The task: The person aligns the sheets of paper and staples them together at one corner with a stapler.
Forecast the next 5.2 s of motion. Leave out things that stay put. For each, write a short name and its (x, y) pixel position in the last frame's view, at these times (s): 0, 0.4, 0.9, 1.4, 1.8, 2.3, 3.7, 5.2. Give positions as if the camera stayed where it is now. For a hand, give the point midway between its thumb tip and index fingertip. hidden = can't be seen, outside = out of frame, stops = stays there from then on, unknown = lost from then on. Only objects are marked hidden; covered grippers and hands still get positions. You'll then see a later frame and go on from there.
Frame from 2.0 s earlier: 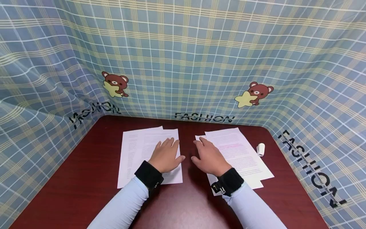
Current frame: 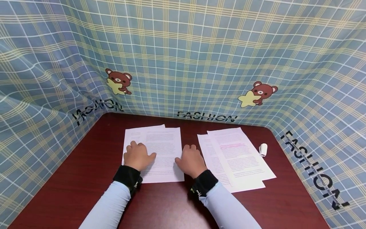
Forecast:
white printed sheet of paper: (163, 153) (163, 153) (163, 153) (163, 153) (163, 153) (162, 154) (168, 150) (190, 176)
left hand: (148, 154) (147, 156) (147, 157) (147, 157) (146, 157) (146, 156) (144, 151) (163, 173)
right hand: (182, 156) (179, 156) (179, 157) (178, 157) (179, 155) (177, 153) (189, 148) (215, 179)

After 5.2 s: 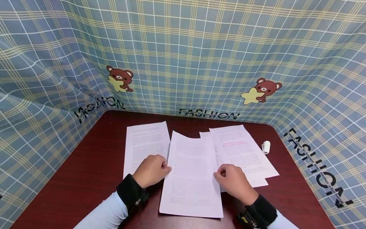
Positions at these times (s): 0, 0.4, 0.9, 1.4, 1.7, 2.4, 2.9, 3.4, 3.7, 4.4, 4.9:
white printed sheet of paper: (192, 174) (193, 180) (194, 184) (193, 185) stops
left hand: (166, 171) (167, 177) (166, 180) (165, 182) (165, 182) (164, 183) (165, 184) (165, 184) (165, 184) (172, 170) (186, 166)
right hand: (217, 176) (218, 181) (219, 188) (219, 189) stops

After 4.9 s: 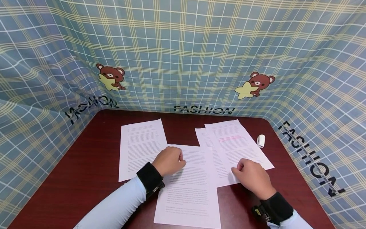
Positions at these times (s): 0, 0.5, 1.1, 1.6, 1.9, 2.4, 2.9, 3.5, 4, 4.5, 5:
left hand: (182, 163) (196, 155) (204, 149) (216, 152) (222, 151) (223, 149) stops
right hand: (237, 172) (245, 166) (258, 157) (265, 155) (267, 156) (265, 157) (263, 158) (261, 160) (260, 159) (265, 155) (268, 154)

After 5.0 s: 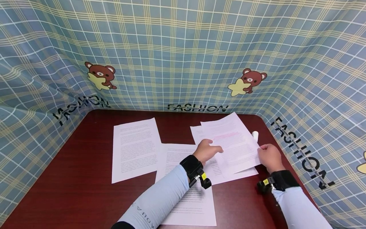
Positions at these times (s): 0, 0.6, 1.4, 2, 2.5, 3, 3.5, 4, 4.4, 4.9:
printed sheet with pink highlighting: (232, 142) (233, 140) (231, 139) (231, 139) (229, 141) (219, 143) (205, 148) (192, 155) (186, 164) (184, 172)
left hand: (218, 145) (218, 145) (220, 145) (211, 140) (209, 141) (197, 143) (182, 149) (166, 158) (161, 165) (159, 173)
right hand: (261, 150) (262, 150) (261, 151) (260, 149) (256, 149) (245, 152) (234, 160) (222, 173) (217, 183) (214, 190)

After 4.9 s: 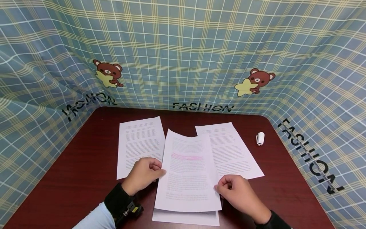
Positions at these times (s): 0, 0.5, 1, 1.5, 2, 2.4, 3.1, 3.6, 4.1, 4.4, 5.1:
printed sheet with pink highlighting: (188, 171) (187, 175) (187, 179) stops
left hand: (164, 171) (163, 175) (163, 178) (163, 181) (162, 182) (161, 183) (158, 177) (148, 167) (134, 158) (128, 153) (122, 147)
right hand: (218, 190) (217, 194) (218, 197) (218, 201) (219, 202) (219, 201) (211, 190) (201, 175) (184, 157) (175, 147) (167, 139)

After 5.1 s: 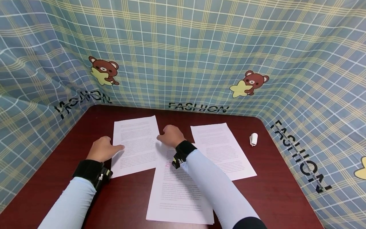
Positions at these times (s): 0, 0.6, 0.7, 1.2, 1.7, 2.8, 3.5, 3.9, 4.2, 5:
white printed sheet of paper: (136, 144) (136, 144) (136, 144) (136, 144) (134, 144) (127, 142) (126, 140) (132, 144) (142, 147) (171, 163)
left hand: (116, 146) (119, 142) (120, 142) (121, 142) (117, 135) (104, 130) (102, 131) (108, 134) (118, 138) (146, 153)
right hand: (162, 138) (161, 137) (160, 138) (158, 139) (155, 140) (150, 136) (149, 133) (157, 136) (167, 139) (198, 154)

